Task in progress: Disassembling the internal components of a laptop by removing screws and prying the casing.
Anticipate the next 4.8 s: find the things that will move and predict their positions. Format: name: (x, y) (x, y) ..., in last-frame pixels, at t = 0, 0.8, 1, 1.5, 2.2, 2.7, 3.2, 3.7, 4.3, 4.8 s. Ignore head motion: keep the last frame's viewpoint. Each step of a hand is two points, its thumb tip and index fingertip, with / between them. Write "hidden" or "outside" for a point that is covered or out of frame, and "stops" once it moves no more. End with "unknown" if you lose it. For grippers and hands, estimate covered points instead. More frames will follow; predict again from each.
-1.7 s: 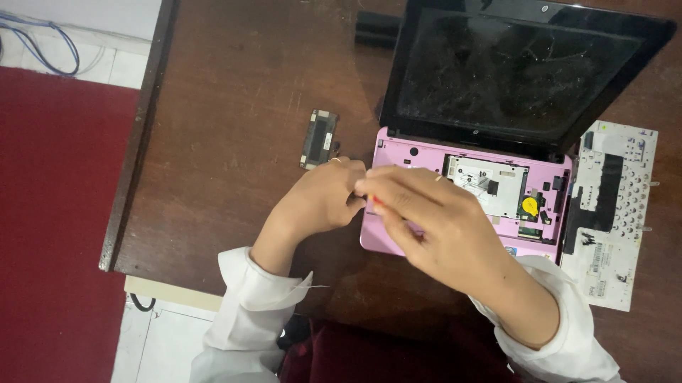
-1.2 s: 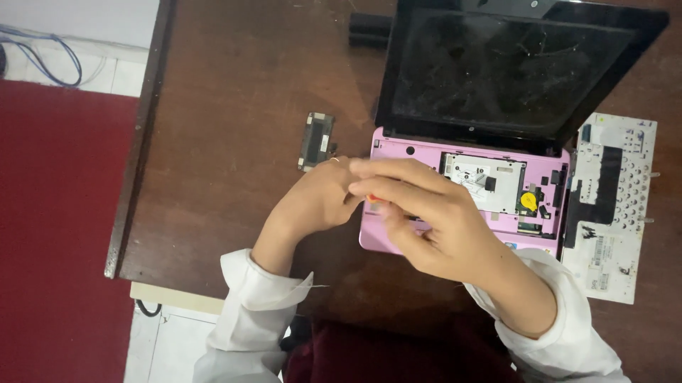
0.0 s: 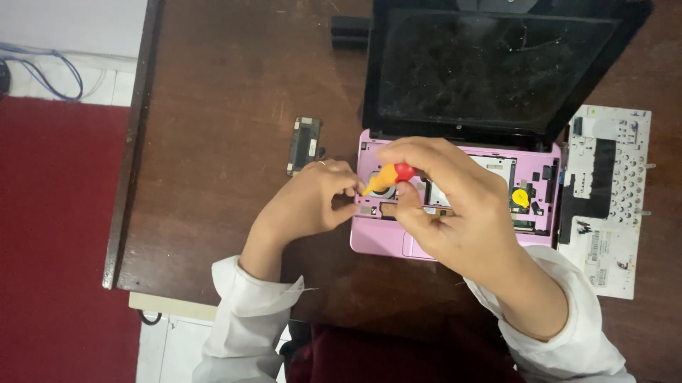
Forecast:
yellow screwdriver with red cap: (384, 179) (377, 184) (376, 180) (390, 178) (398, 191) stops
small black screw: hidden (351, 196) (354, 195) (384, 175) (584, 243) (573, 234) (573, 231) hidden hidden hidden
left hand: (358, 208)/(362, 197) (349, 186)/(340, 209) (351, 184)/(346, 210) (386, 203)/(385, 210) (408, 200)/(398, 197) (407, 202)/(391, 201) stops
right hand: (409, 176)/(387, 155) (356, 205)/(359, 195) (358, 197)/(360, 193) (393, 179)/(394, 178) (584, 251)/(586, 250) (572, 240)/(575, 242) (572, 237)/(580, 247) (557, 251)/(571, 241) (526, 244)/(565, 221) (522, 248)/(565, 228)

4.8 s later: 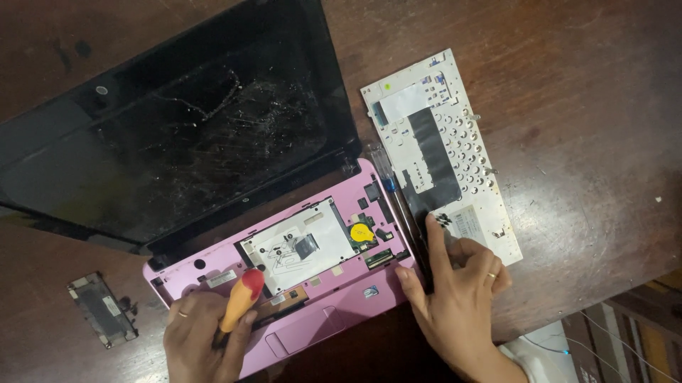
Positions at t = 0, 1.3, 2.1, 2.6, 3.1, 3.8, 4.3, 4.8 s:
yellow screwdriver with red cap: (237, 305) (238, 305) (236, 305) (236, 304) (239, 303) (245, 298) (314, 376) outside
left hand: (249, 312)/(235, 311) (249, 312)/(234, 313) (249, 312)/(234, 311) (248, 312)/(233, 311) (253, 308)/(235, 304) (255, 313)/(241, 311) outside/(286, 372) outside
right hand: (399, 273)/(434, 223) (409, 280)/(437, 234) (403, 275)/(436, 215) (404, 274)/(438, 213) (498, 209)/(451, 207) (496, 214)/(454, 204) (611, 202)/(584, 171) (417, 379)/(428, 345)

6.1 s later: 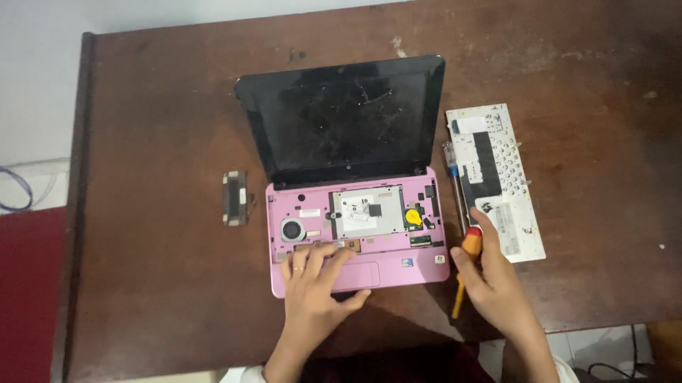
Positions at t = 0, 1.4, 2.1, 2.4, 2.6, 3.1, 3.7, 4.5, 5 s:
yellow screwdriver with red cap: (467, 265) (447, 241) (447, 241) (447, 241) (447, 241) (460, 237) (479, 221) (526, 193) (526, 193)
long screwdriver with clear and blue handle: (456, 183) (453, 181) (518, 189) (516, 252) (490, 268) (504, 284) (512, 277) (569, 250) (556, 241)
right hand: (457, 253)/(470, 212) (448, 190)/(461, 177) (514, 194)/(538, 182) (538, 280)/(505, 246) (481, 295)/(499, 271) (505, 279)/(493, 256) (494, 266)/(499, 259) (554, 217)/(554, 208) (535, 219)/(538, 201)

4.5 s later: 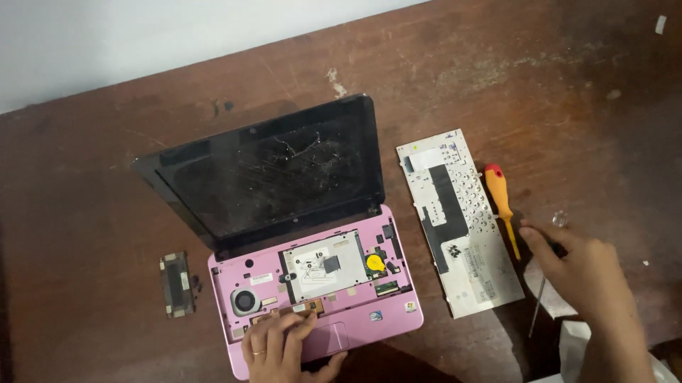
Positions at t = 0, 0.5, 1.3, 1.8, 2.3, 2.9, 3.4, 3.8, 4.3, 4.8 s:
long screwdriver with clear and blue handle: (545, 274) (529, 267) (520, 262) (517, 257) (510, 229) (500, 187) (484, 203) (482, 202) (478, 202) (465, 227)
left hand: (342, 351)/(308, 319) (343, 350)/(308, 318) (334, 350)/(316, 317) (338, 352)/(324, 318) (337, 353)/(323, 317) (333, 288)/(317, 267) (326, 234)/(328, 234) stops
right hand: (525, 238)/(525, 224) (506, 242)/(507, 220) (491, 268)/(498, 232) (494, 265)/(498, 241) (578, 304)/(546, 312) (549, 168)/(527, 166) (513, 188)/(535, 184) (509, 189)/(529, 182) (504, 185)/(524, 184) (496, 217)/(523, 223)

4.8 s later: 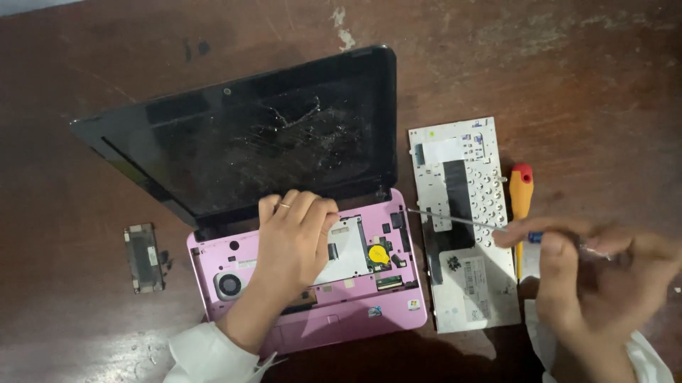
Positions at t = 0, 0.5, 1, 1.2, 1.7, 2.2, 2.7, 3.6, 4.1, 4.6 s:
long screwdriver with clear and blue handle: (514, 232) (518, 196) (552, 187) (536, 190) (527, 192) (517, 208) (494, 193) (510, 191) (548, 198) (529, 199)
right hand: (559, 225)/(600, 242) (556, 182)/(585, 186) (596, 169)/(612, 168) (577, 173)/(607, 177) (569, 177)/(598, 178) (558, 198)/(595, 209) (528, 181)/(545, 168) (554, 180)/(571, 168) (602, 183)/(617, 168) (578, 183)/(597, 179)

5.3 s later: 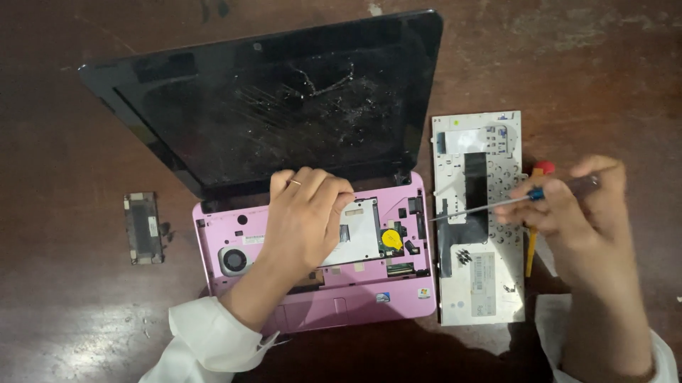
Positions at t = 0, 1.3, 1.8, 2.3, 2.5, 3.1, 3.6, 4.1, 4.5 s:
long screwdriver with clear and blue handle: (519, 198) (526, 241) (508, 256) (503, 288) (460, 304) (482, 298) (513, 295) (516, 269) (524, 261)
right hand: (564, 186)/(585, 176) (539, 235)/(597, 243) (536, 263)/(571, 277) (527, 298)/(555, 327) (484, 327)/outside (492, 314)/(506, 362) (527, 315)/(535, 365) (539, 289)/(561, 337) (546, 276)/(578, 317)

